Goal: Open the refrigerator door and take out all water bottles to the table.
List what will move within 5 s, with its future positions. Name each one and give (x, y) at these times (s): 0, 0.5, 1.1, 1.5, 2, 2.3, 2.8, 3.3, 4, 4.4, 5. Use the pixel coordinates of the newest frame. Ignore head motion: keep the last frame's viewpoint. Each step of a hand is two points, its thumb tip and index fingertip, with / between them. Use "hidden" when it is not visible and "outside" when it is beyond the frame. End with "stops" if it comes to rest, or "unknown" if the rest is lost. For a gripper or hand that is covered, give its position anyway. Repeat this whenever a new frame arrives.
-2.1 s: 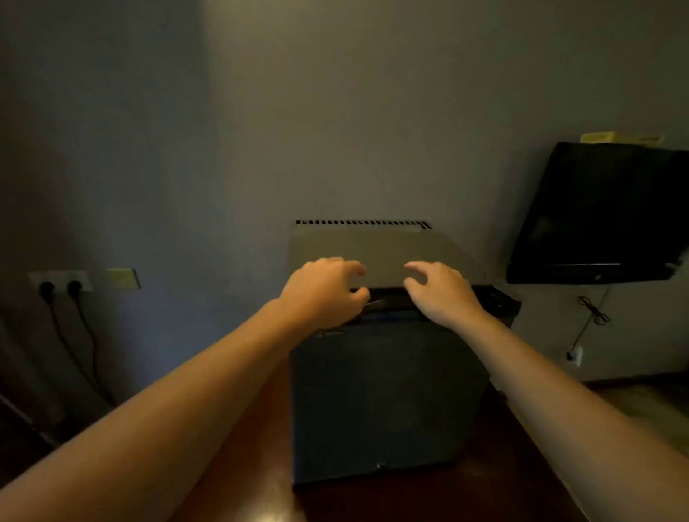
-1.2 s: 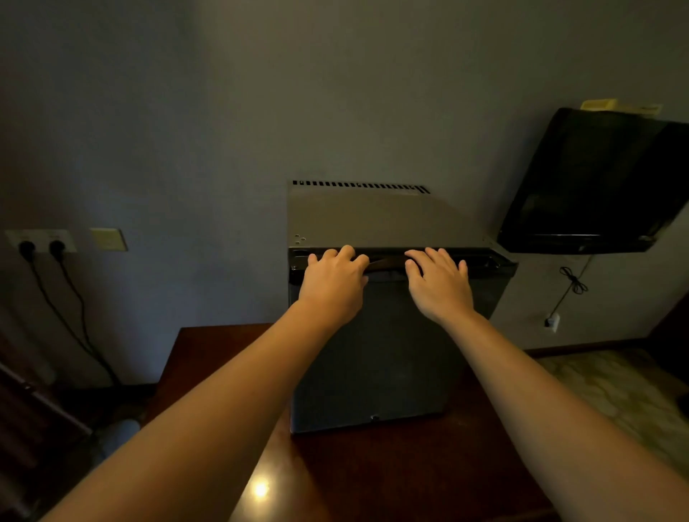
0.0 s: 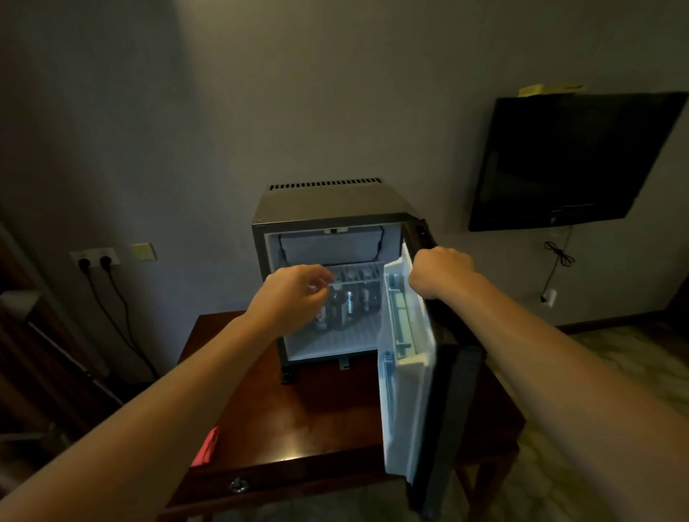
mini fridge door: (425, 361) (483, 357) (507, 338) (507, 338) (507, 338) (507, 338) (507, 338) (507, 338) (507, 338) (507, 338) hidden
clear water bottle with white cap: hidden hidden hidden (336, 301) (336, 301) (336, 301) (336, 305) (337, 314) (289, 341) (246, 355) (196, 349)
left hand: (327, 283)/(334, 277) (345, 286)/(347, 276) (315, 280)/(315, 267) (302, 291)/(301, 284) (322, 298)/(317, 304) (326, 304)/(322, 299) (321, 307)/(320, 305) (323, 320)/(319, 310) (293, 352)/(283, 342) (247, 367)/(237, 361) (195, 362)/(190, 352)
right hand: (423, 271)/(426, 274) (468, 282)/(481, 254) (376, 272)/(379, 259) (342, 290)/(344, 286) (341, 300)/(344, 302) (337, 293)/(344, 292) (332, 295)/(338, 292) (332, 301)/(336, 298) (284, 327)/(286, 321) (236, 344)/(239, 336) (188, 344)/(191, 335)

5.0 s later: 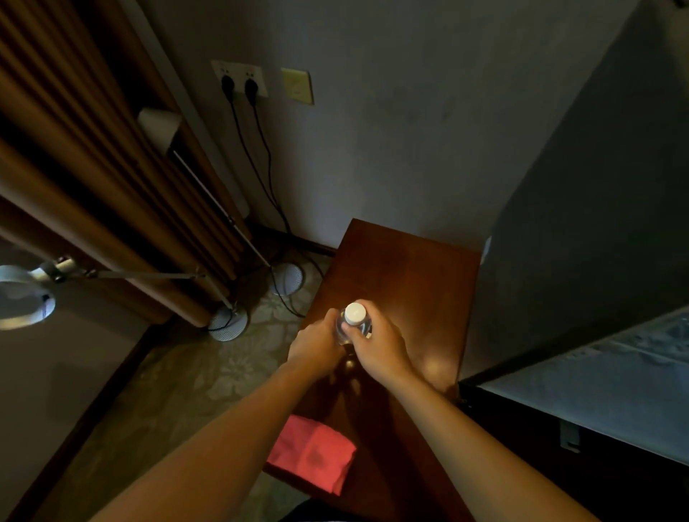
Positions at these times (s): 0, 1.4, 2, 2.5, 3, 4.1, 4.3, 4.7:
clear water bottle with white cap: (352, 327) (345, 261) (361, 222) stops
left hand: (345, 342)/(341, 321) (338, 269)/(339, 248) (359, 232)/(355, 213) (361, 225)/(352, 209) (344, 219)/(344, 216) (496, 378)/(494, 352) (567, 416)/(565, 397) (609, 396)/(603, 378)
right hand: (344, 323)/(350, 305) (335, 253)/(345, 237) (351, 210)/(363, 197) (354, 206)/(371, 193) (375, 214)/(396, 205) (526, 399)/(507, 379) (609, 424)/(590, 393) (630, 383)/(644, 341)

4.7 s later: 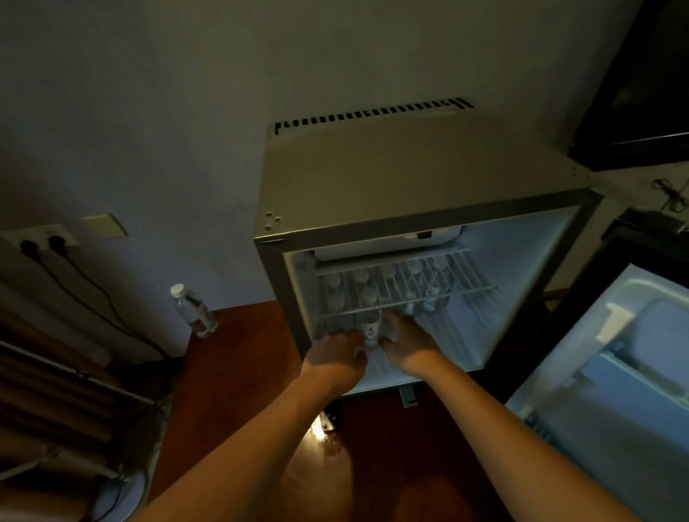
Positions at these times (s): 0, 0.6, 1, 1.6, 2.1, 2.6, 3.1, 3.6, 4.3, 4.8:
clear water bottle with white cap: (370, 321) (367, 319) (379, 342) (324, 398) (244, 404) (229, 393) (226, 389) (223, 363) (229, 310) (228, 303)
left hand: (364, 348)/(365, 338) (365, 346)/(367, 333) (355, 357)/(356, 333) (330, 431)/(312, 388) (259, 428)/(238, 389) (229, 409)/(222, 380) (223, 405)/(223, 378) (221, 378)/(217, 355) (220, 326)/(220, 326) (221, 318)/(225, 321)
right hand: (381, 333)/(380, 303) (367, 313)/(371, 292) (381, 336)/(382, 320) (319, 389)/(324, 363) (227, 408)/(230, 378) (204, 401)/(211, 370) (202, 393)/(206, 375) (202, 365)/(202, 347) (210, 308)/(216, 294) (208, 299)/(216, 288)

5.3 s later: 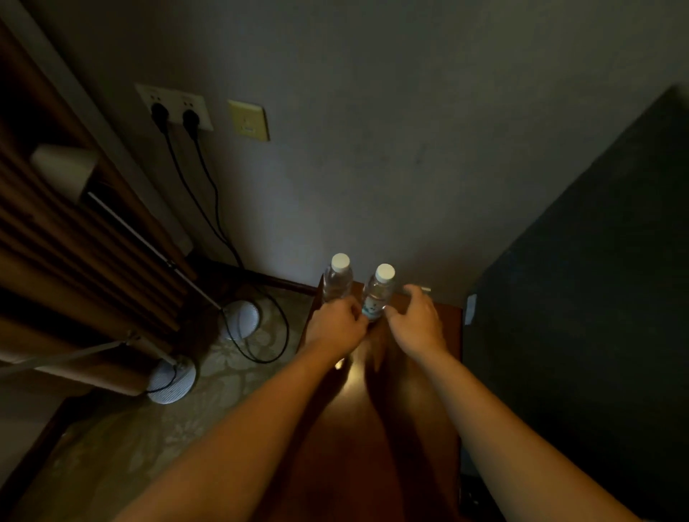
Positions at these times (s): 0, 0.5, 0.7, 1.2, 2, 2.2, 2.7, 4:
clear water bottle with white cap: (602, 459) (602, 459) (602, 459) (602, 459) (602, 459) (602, 459) (572, 432) outside
left hand: (365, 312)/(363, 316) (394, 356)/(394, 349) (411, 404)/(411, 393) outside outside outside/(591, 513) (567, 511)/(564, 485) outside
right hand: (387, 304)/(405, 282) (429, 351)/(438, 324) (447, 403)/(451, 365) outside (638, 502)/(619, 465) (600, 462)/(590, 424) (555, 410)/(560, 384) outside

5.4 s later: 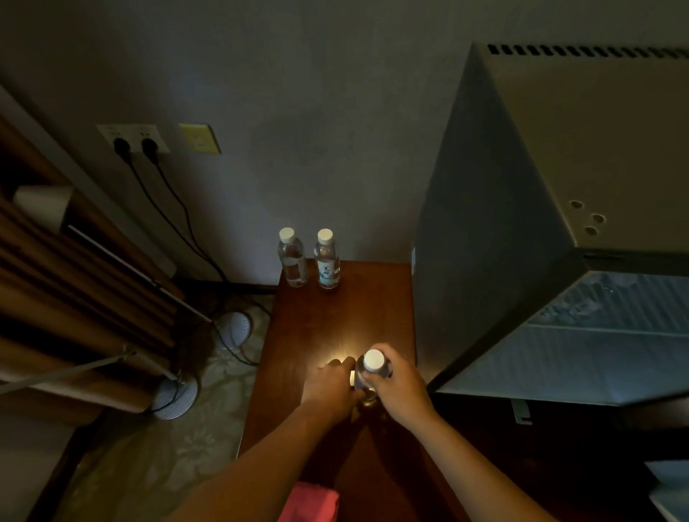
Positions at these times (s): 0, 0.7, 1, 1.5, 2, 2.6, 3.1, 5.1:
clear water bottle with white cap: (370, 376) (368, 313) (364, 283) (367, 266) (362, 263) stops
clear water bottle with white cap: (596, 300) (596, 300) (596, 300) (596, 300) (596, 300) (596, 300) (596, 300) (611, 320)
left hand: (368, 386)/(358, 362) (356, 319)/(350, 316) (355, 304)/(347, 301) (344, 296)/(340, 289) (331, 285)/(331, 281) (358, 327)/(355, 319) (464, 392)/(459, 379) (546, 352)/(545, 343)
right hand: (361, 373)/(363, 356) (357, 302)/(360, 282) (357, 270)/(362, 254) (357, 252)/(365, 235) (363, 257)/(369, 243) (391, 312)/(377, 300) (512, 391)/(490, 377) (595, 324)/(598, 315)

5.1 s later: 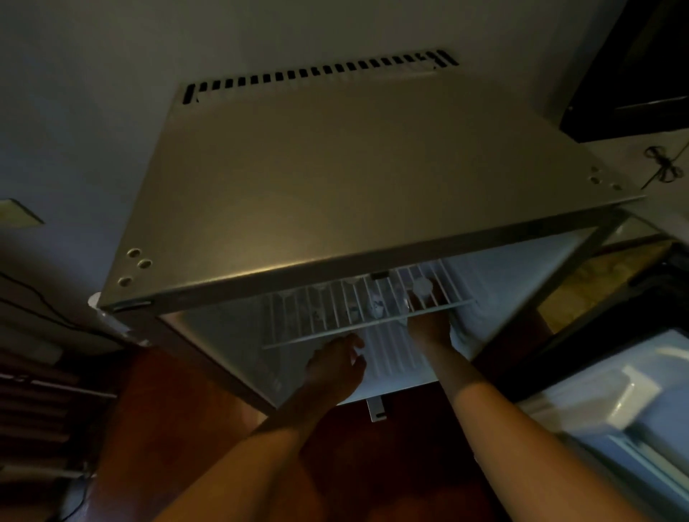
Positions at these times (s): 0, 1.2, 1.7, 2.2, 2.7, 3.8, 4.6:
clear water bottle with white cap: (422, 301) (323, 453) (212, 496) (186, 430) (183, 407) (217, 297) (181, 308)
left hand: (361, 352)/(364, 341) (294, 465)/(291, 447) (209, 483)/(205, 479) (189, 445)/(201, 417) (173, 412)/(185, 386) (172, 359)/(181, 348) (125, 375)/(135, 353)
right hand: (412, 308)/(419, 297) (311, 418)/(323, 395) (202, 463)/(211, 438) (190, 405)/(200, 388) (193, 389)/(199, 370) (220, 286)/(233, 270) (186, 320)/(198, 303)

